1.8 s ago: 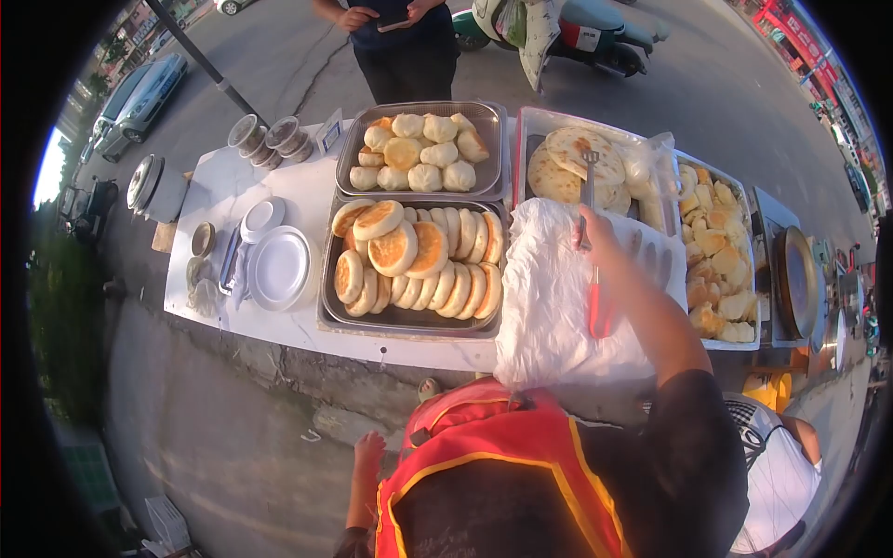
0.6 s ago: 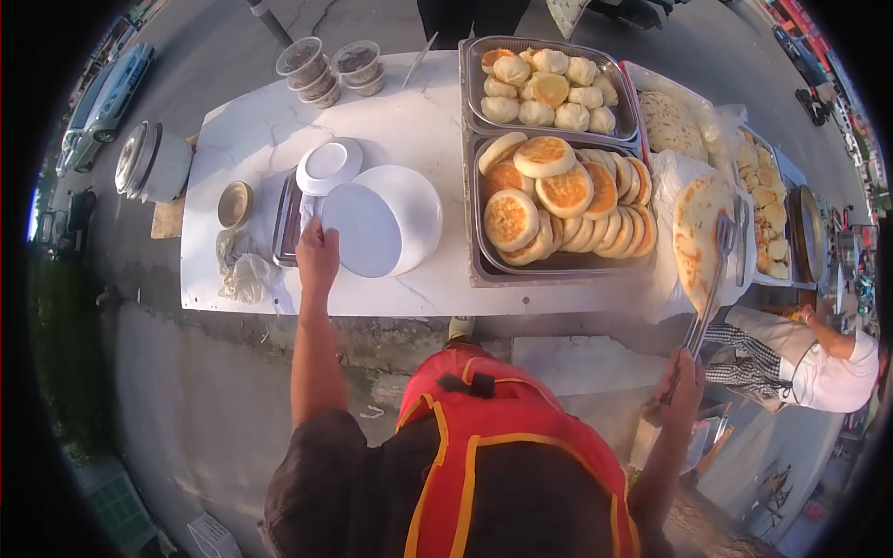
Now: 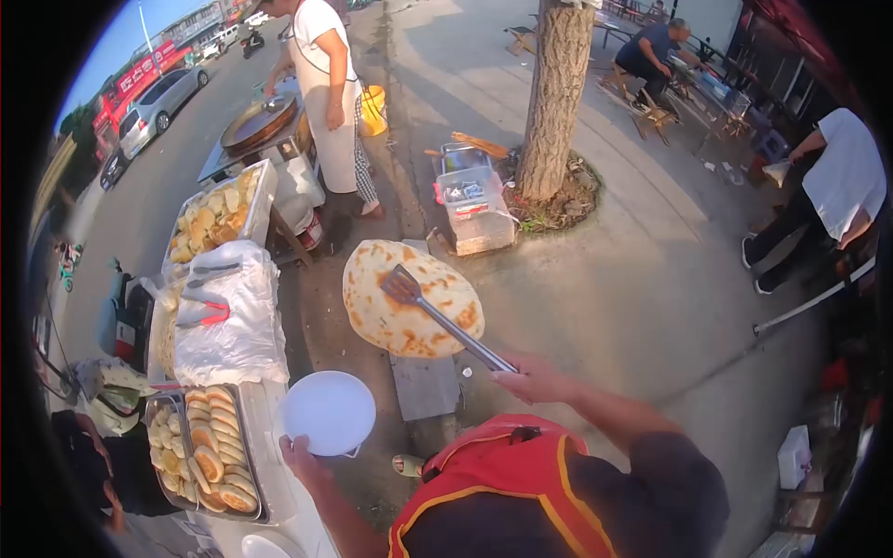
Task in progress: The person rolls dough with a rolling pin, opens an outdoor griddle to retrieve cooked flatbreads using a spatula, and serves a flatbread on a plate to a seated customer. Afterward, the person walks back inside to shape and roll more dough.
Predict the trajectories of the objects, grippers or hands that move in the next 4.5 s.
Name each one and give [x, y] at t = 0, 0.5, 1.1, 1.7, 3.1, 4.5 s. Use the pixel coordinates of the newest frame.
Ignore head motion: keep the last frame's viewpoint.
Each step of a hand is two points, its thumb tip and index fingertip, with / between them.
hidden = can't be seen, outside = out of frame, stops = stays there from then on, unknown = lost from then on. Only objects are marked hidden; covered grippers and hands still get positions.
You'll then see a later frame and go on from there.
metal tongs: [449, 325] [650, 221] [678, 152] [717, 110] [727, 75] [710, 81]
large browned flatbread: [412, 299] [632, 198] [676, 143] [708, 105] [713, 70] [702, 82]
white plate: [328, 413] [540, 226] [656, 144] [698, 102] [716, 71] [703, 86]
left hand: [302, 438]/[295, 428] [520, 213]/[518, 209] [652, 135]/[652, 135] [695, 94]/[692, 96] [710, 65]/[708, 66] [697, 80]/[698, 83]
right hand: [495, 373]/[501, 376] [662, 262]/[661, 266] [691, 172]/[694, 180] [730, 126]/[734, 128] [731, 80]/[732, 83] [711, 82]/[711, 84]

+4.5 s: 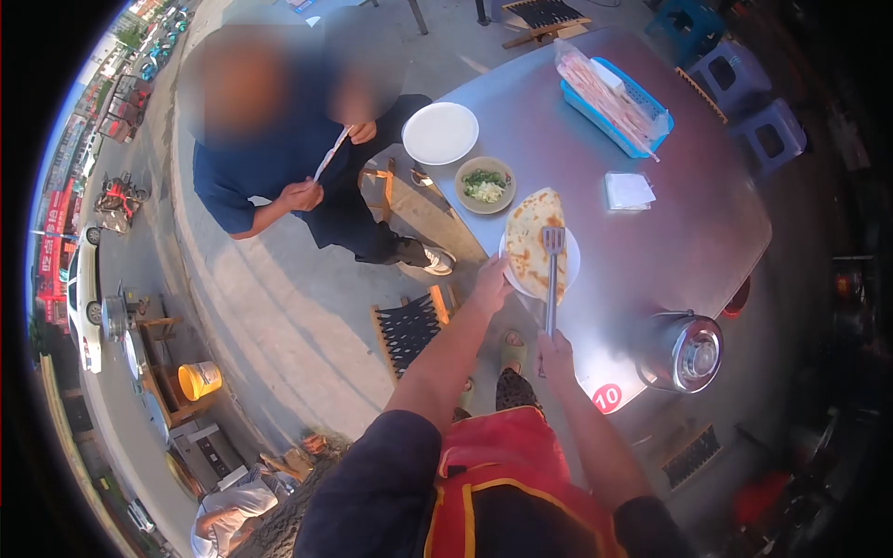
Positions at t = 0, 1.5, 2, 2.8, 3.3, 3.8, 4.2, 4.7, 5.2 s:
metal tongs: [551, 293] [659, 512] [720, 495] [808, 411] [861, 330] [869, 289] [877, 235] [875, 222] [875, 201]
left hand: [507, 254]/[516, 251] [612, 429]/[608, 425] [722, 405]/[718, 404] [816, 309]/[812, 308] [812, 257]/[812, 260] [846, 216]/[845, 213] [837, 202]/[837, 206] [844, 173]/[843, 172] [847, 155]/[845, 155]
right hand: [543, 332]/[541, 345] [621, 513]/[618, 517] [687, 497]/[680, 503] [786, 423]/[780, 433] [848, 342]/[845, 350] [860, 297]/[858, 304] [873, 245]/[872, 251] [871, 231]/[870, 236] [871, 208]/[871, 212]

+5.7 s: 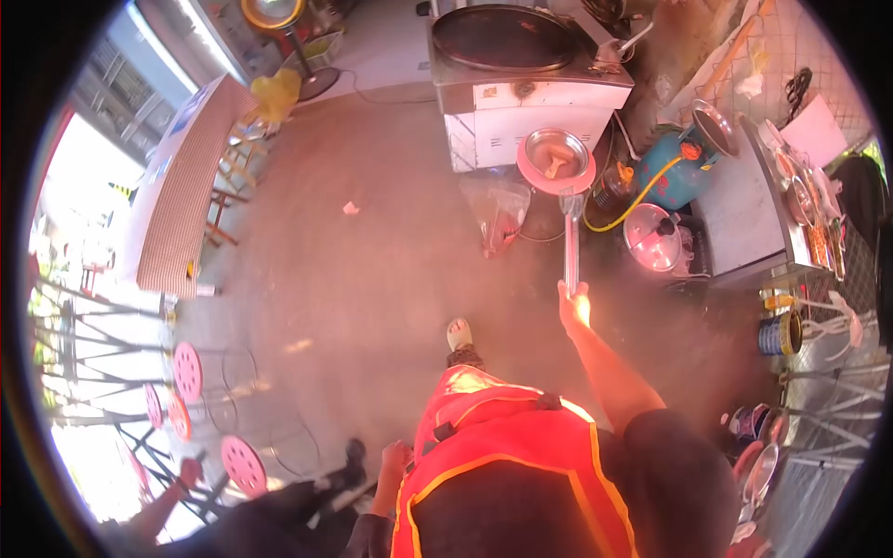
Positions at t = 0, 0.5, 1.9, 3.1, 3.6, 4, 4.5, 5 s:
metal tongs: [572, 248] [550, 142] [524, 97] hidden hidden hidden hidden hidden
left hand: [406, 448]/[407, 449] [337, 232]/[341, 238] [316, 121]/[317, 126] [327, 44]/[327, 49] outside/[350, 1] [348, 2]/[349, 1] outside outside
right hand: [561, 284]/[574, 290] [533, 173]/[551, 187] [452, 126]/[461, 128] outside outside outside outside outside

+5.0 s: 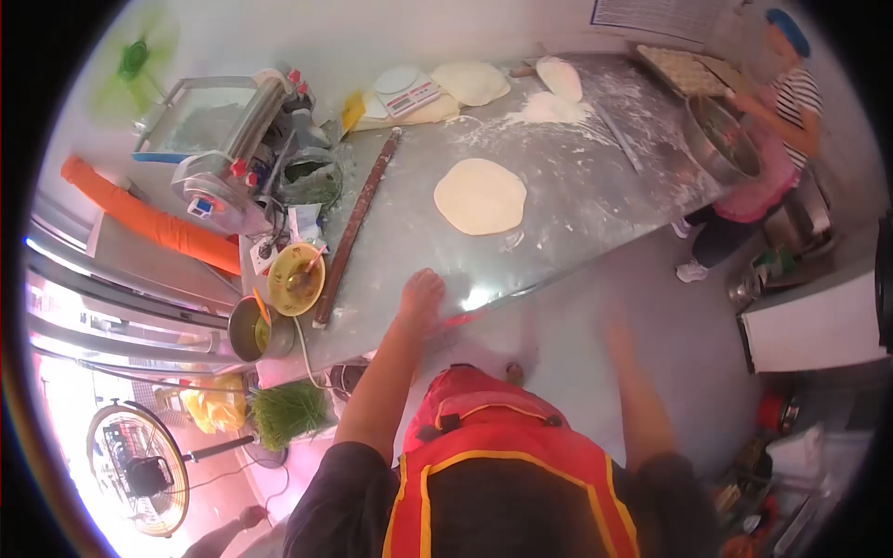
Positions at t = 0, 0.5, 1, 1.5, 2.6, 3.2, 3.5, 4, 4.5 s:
flat round of raw dough: [480, 195] [478, 196] [484, 160] [491, 131] [496, 188] [520, 237] [487, 208] [494, 195] [498, 181]
left hand: [438, 287]/[439, 283] [446, 198]/[444, 204] [458, 167]/[456, 171] [496, 142]/[483, 126] [477, 205]/[471, 209] [491, 250]/[484, 260] [455, 233]/[445, 237] [483, 215]/[464, 195] unknown
right hand: [602, 315]/[609, 305] [504, 181]/[516, 181] [504, 147]/[502, 150] [512, 141]/[510, 143] [517, 178]/[521, 173] [542, 244]/[548, 243] [520, 202]/[523, 195] [493, 202]/[497, 171] [495, 194]/[496, 170]

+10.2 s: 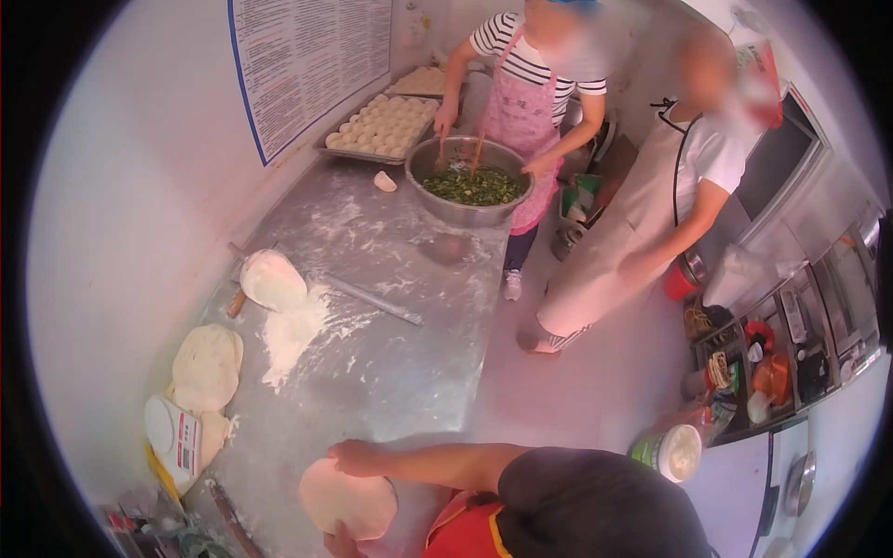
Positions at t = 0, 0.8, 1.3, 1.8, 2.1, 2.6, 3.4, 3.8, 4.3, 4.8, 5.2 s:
flat round of raw dough: [347, 498] [346, 492] [347, 490] [349, 487] [350, 486] [339, 486] stops
long dark wooden rolling pin: [236, 525] [236, 525] [236, 525] [294, 550] [317, 557] [366, 538] [314, 545] [338, 546] [380, 543] outside outside
left hand: [343, 522]/[338, 518] [330, 541]/[324, 535] unknown
right hand: [340, 468]/[334, 461] [338, 500]/[314, 471] unknown

